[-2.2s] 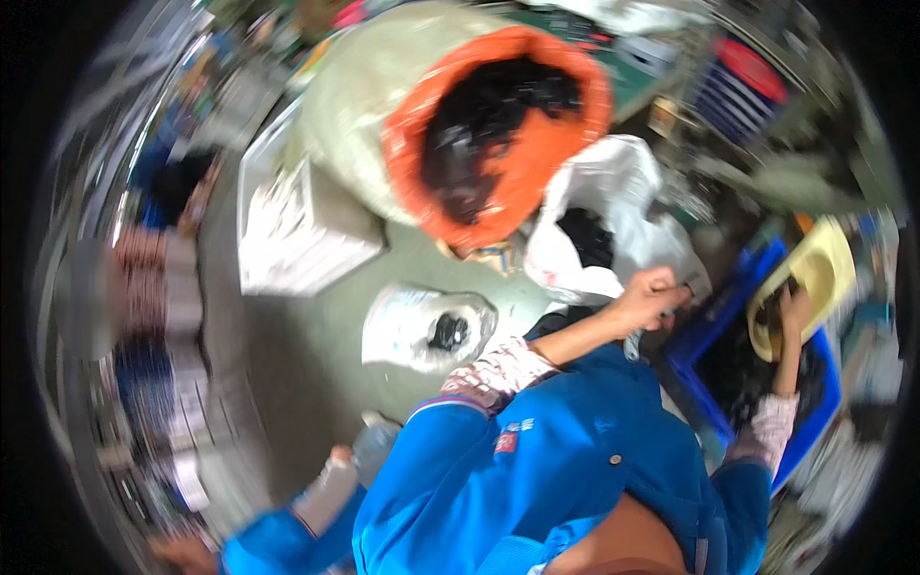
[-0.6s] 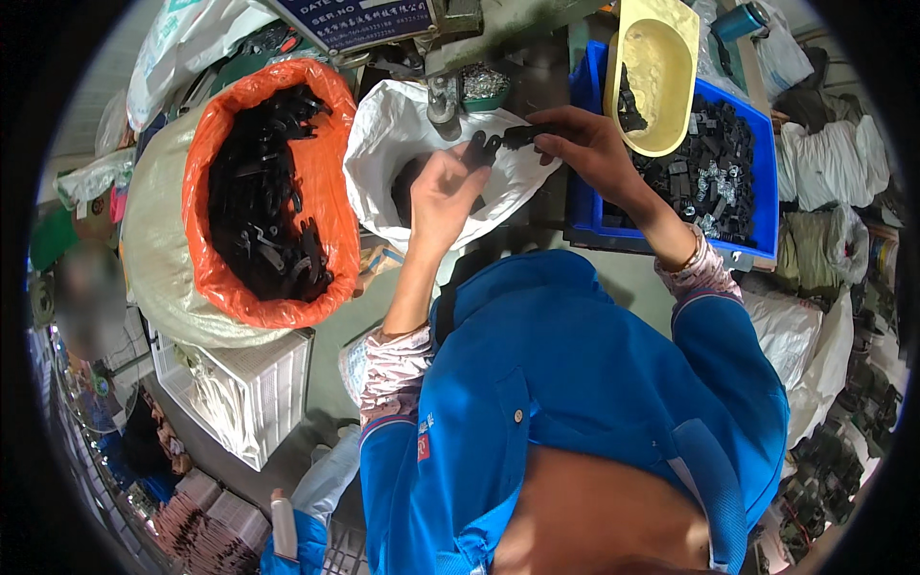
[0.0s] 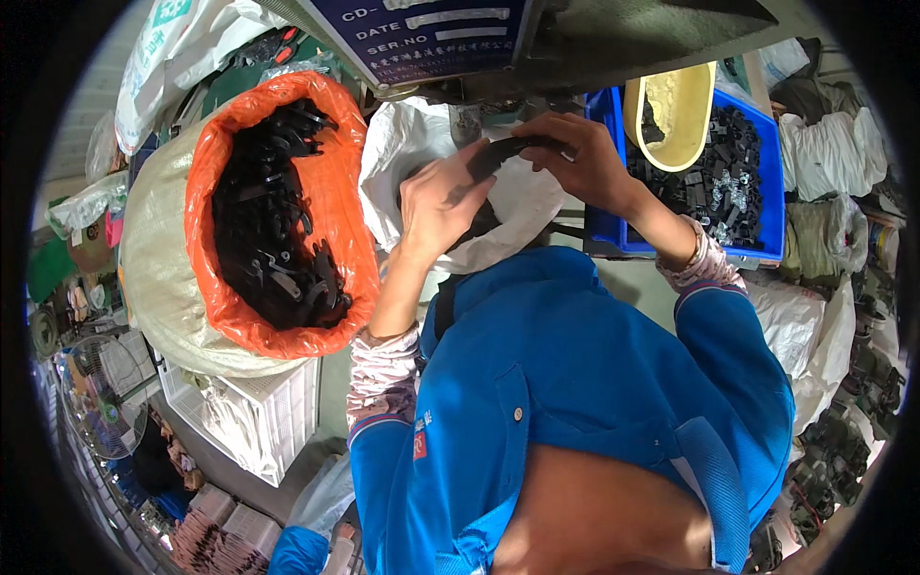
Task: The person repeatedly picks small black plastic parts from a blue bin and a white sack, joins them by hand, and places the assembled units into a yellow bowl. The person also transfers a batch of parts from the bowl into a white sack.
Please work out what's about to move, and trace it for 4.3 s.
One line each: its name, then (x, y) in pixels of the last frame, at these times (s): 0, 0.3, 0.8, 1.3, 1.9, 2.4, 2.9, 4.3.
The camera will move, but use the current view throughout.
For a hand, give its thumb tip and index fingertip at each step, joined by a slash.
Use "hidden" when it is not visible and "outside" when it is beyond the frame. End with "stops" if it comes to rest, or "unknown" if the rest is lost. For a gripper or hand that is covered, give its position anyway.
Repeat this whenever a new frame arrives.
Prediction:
curved black plastic hook: (484, 161) (462, 142) (450, 121) (438, 126) (438, 176) hidden hidden hidden
flat black plastic link: (532, 142) (509, 134) (498, 112) (485, 114) (472, 163) hidden hidden hidden
curved black plastic hook: hidden hidden hidden hidden hidden (312, 244) (417, 224) (637, 195)
left hand: (485, 181)/(480, 146) (452, 166)/(455, 129) (450, 142)/(449, 114) (434, 146)/(428, 131) (431, 181)/(417, 162) (321, 246)/(300, 236) (395, 197)/(410, 178) (656, 218)/(656, 195)
right hand: (529, 152)/(516, 132) (500, 142)/(487, 120) (491, 127)/(485, 109) (516, 87)/(504, 73) (522, 85)/(513, 66) (483, 110)/(473, 107) (465, 140)/(464, 130) (703, 217)/(702, 216)

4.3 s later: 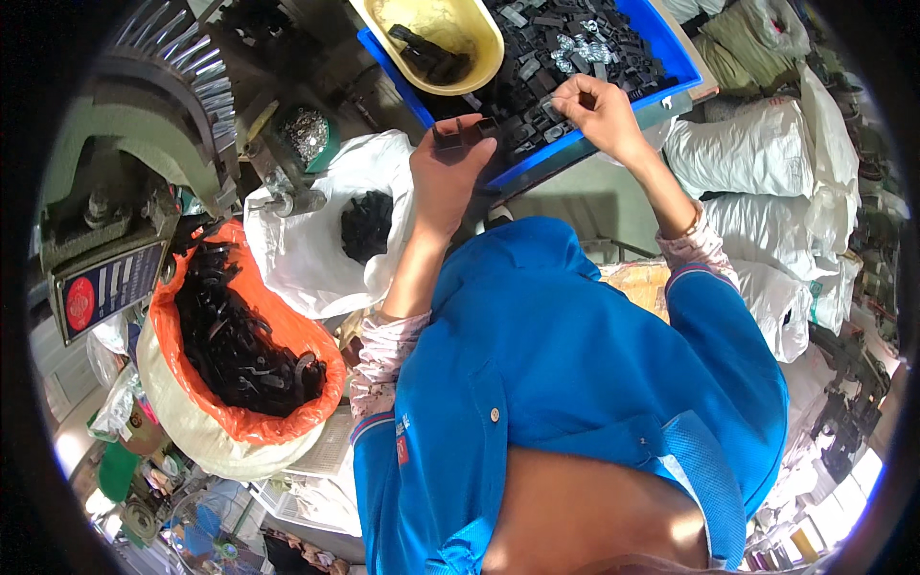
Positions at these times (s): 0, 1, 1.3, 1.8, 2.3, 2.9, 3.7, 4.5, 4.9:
curved black plastic hook: (454, 139) (358, 210) (351, 223) (353, 234) (389, 232) (400, 222) (377, 202) (332, 212) (310, 214)
small black plastic slider: (486, 128) (384, 181) (372, 183) (370, 181) (374, 176) (391, 197) hidden hidden hidden
small metal spring: (552, 99) (402, 168) (359, 195) (359, 193) (375, 198) hidden hidden hidden hidden
flat black plastic link: hidden hidden hidden hidden hidden hidden (448, 55) (348, 175) (335, 180)
left hand: (490, 145)/(477, 123) (376, 188)/(365, 186) (357, 208)/(355, 208) (355, 210)/(353, 208) (390, 233)/(378, 212) (405, 222)/(393, 202) (378, 206)/(370, 225) (333, 235)/(323, 241) (306, 243)/(288, 218)
right hand: (559, 102)/(559, 102) (405, 181)/(393, 172) (387, 172)/(377, 168) (383, 167)/(371, 166) (379, 162)/(372, 156) (392, 190)/(389, 187) (459, 55)/(443, 46) (344, 187)/(326, 173) (321, 205)/(301, 196)

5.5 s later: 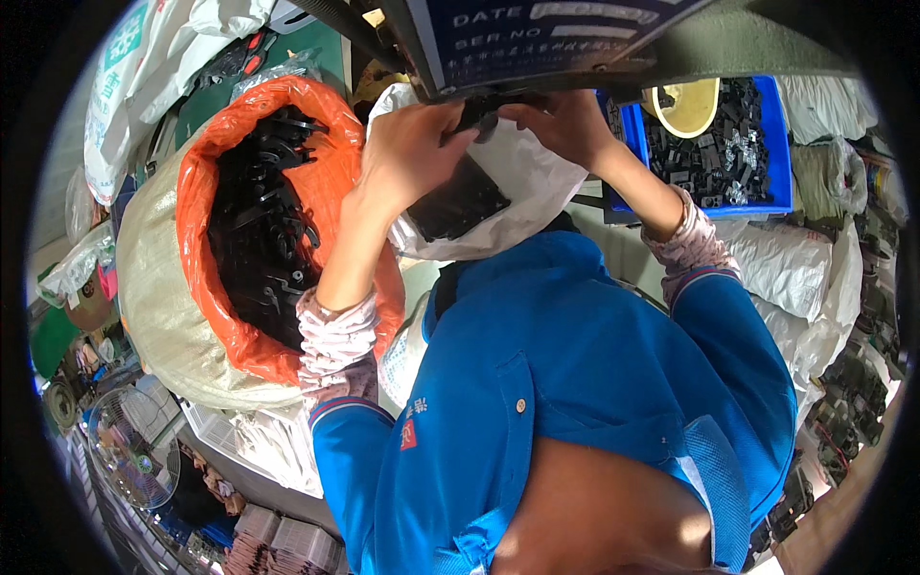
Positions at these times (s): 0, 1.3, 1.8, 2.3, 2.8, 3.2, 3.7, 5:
curved black plastic hook: (471, 114) (447, 204) hidden hidden hidden hidden hidden hidden
flat black plastic link: (515, 99) (474, 198) hidden hidden hidden hidden hidden hidden
curved black plastic hook: hidden hidden (259, 288) (334, 267) (562, 190) (631, 217) (600, 212) (633, 166)
small black plastic slider: hidden hidden hidden hidden hidden hidden (682, 156) (665, 173)
left hand: (463, 136)/(456, 111) (352, 201)/(325, 183) (277, 285)/(236, 278) (340, 273)/(298, 250) (565, 209)/(546, 174) (627, 236)/(628, 206) (627, 169)/(618, 159) (659, 181)/(651, 159)
right hand: (504, 116)/(498, 96) (515, 56)/(505, 42) (513, 84)/(503, 78) (472, 97)/(462, 95) (582, 208)/(582, 180) (640, 235)/(637, 209) (678, 170)/(685, 150) (685, 173)/(686, 167)

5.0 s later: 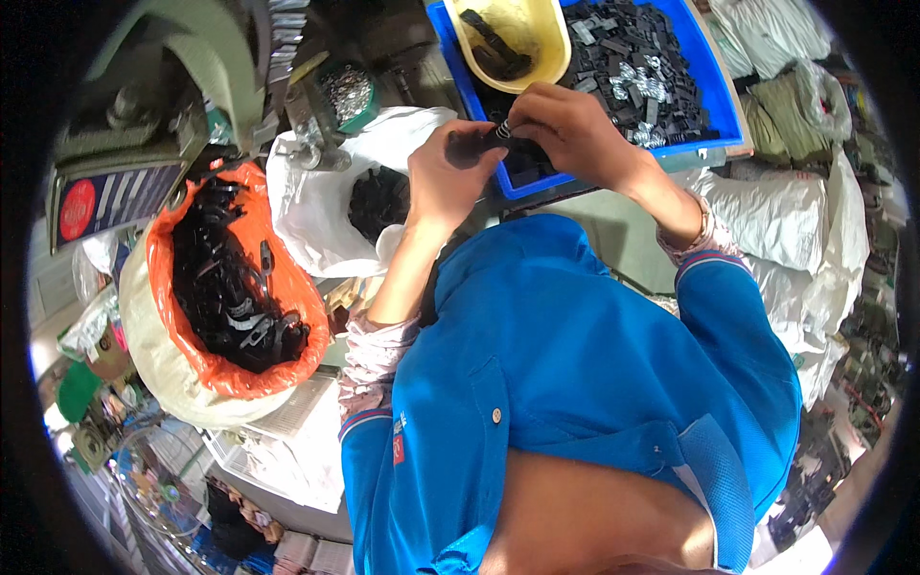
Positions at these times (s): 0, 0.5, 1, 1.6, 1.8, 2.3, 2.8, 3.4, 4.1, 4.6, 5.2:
curved black plastic hook: (464, 147) (386, 174) (368, 191) (384, 199) (406, 222) (421, 197) (433, 191) (438, 191) (432, 165) (423, 156) (366, 166)
small black plastic slider: (500, 141) (419, 154) (412, 150) (416, 149) (420, 141) (427, 137) (434, 139) (440, 148) (435, 150) hidden hidden
small metal spring: (503, 129) hidden hidden hidden hidden (424, 160) (433, 162) hidden hidden hidden hidden
flat black plastic link: hidden hidden hidden hidden hidden hidden hidden hidden hidden (487, 26) (387, 131)
left hand: (501, 151)/(488, 131) (419, 158)/(397, 148) (394, 167)/(386, 170) (396, 167)/(398, 168) (375, 168)/(388, 165) (432, 193)/(422, 168) (445, 189)/(436, 166) (447, 188)/(440, 170) (448, 165)/(426, 164) (433, 168)/(413, 188) (381, 185)/(359, 201)
right hand: (522, 132)/(515, 124) (444, 156)/(429, 127) (430, 148)/(418, 137) (432, 144)/(418, 132) (435, 133)/(419, 127) (436, 121)/(429, 119) (435, 129)/(432, 125) (441, 134)/(441, 131) (446, 150)/(443, 147) (478, 16)/(482, 1) (396, 138)/(384, 124)

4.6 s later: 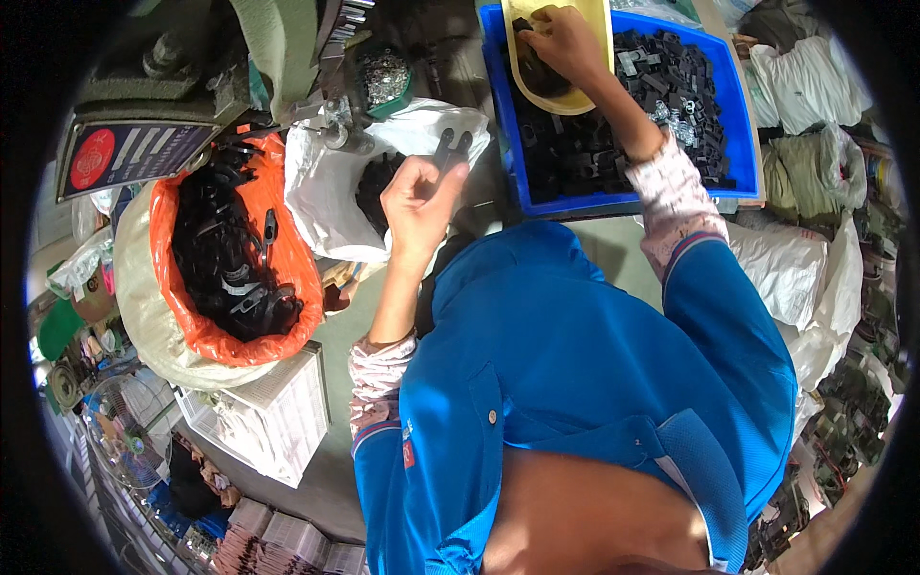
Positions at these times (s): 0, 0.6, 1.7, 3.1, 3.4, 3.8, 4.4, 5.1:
white woven sack: (367, 180) (367, 180) (367, 180) (380, 177) (366, 181) (383, 175) (345, 196) (346, 198)
curved black plastic hook: (450, 158) (391, 158) (335, 131) hidden hidden hidden hidden hidden
flat black plastic link: (533, 39) (421, 128) (370, 111) hidden hidden hidden hidden hidden
left hand: (458, 172)/(435, 188) (403, 179)/(378, 191) (331, 151)/(324, 128) (357, 210)/(345, 174) (332, 215)/(323, 187) (335, 225)/(332, 192) (255, 235)/(244, 223) (251, 214)/(248, 220)
right hand: (527, 28)/(534, 13) (428, 136)/(418, 120) (354, 124)/(353, 109) (356, 94)/(357, 99) (334, 111)/(333, 114) (463, 158)/(502, 142) (431, 171)/(431, 172) (568, 82)/(568, 73)

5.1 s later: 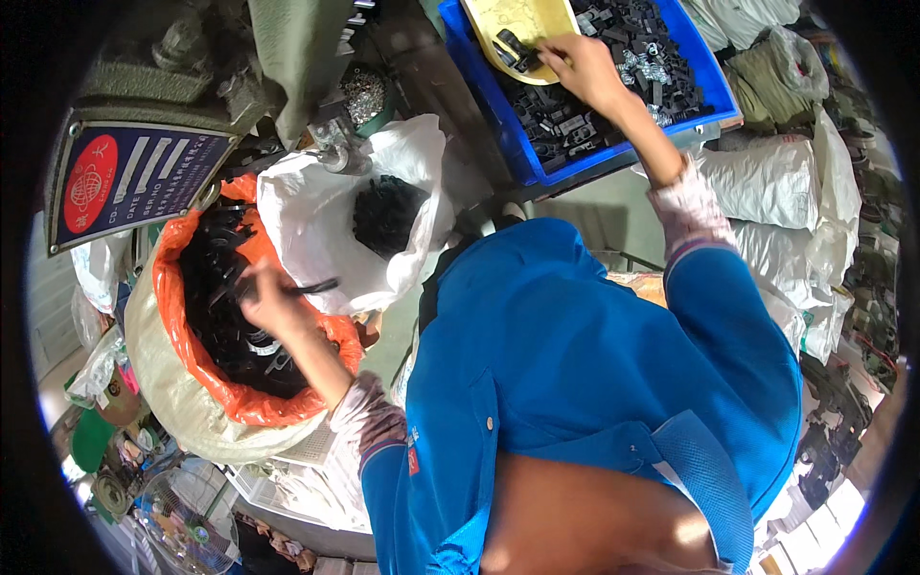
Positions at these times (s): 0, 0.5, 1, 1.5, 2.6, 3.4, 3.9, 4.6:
curved black plastic hook: (280, 289) (455, 148) (466, 156) (524, 157) (541, 123) (491, 137) (474, 142) (511, 201)
small black plastic slider: hidden hidden (518, 112) hidden (581, 124) (536, 127) (521, 121) (534, 106)
small metal spring: hidden hidden hidden hidden (584, 115) (525, 114) (525, 117) (525, 123)
left hand: (264, 260)/(262, 267) (480, 121)/(464, 97) (493, 148)/(480, 124) (548, 161)/(547, 139) (579, 135)/(569, 114) (528, 127)/(518, 115) (506, 137)/(504, 136) (522, 174)/(516, 161)
right hand: (542, 53)/(539, 46) (509, 87)/(499, 74) (517, 120)/(514, 109) (599, 122)/(599, 119) (599, 122)/(592, 113) (550, 114)/(535, 126) (542, 114)/(525, 105) (551, 91)/(527, 88)

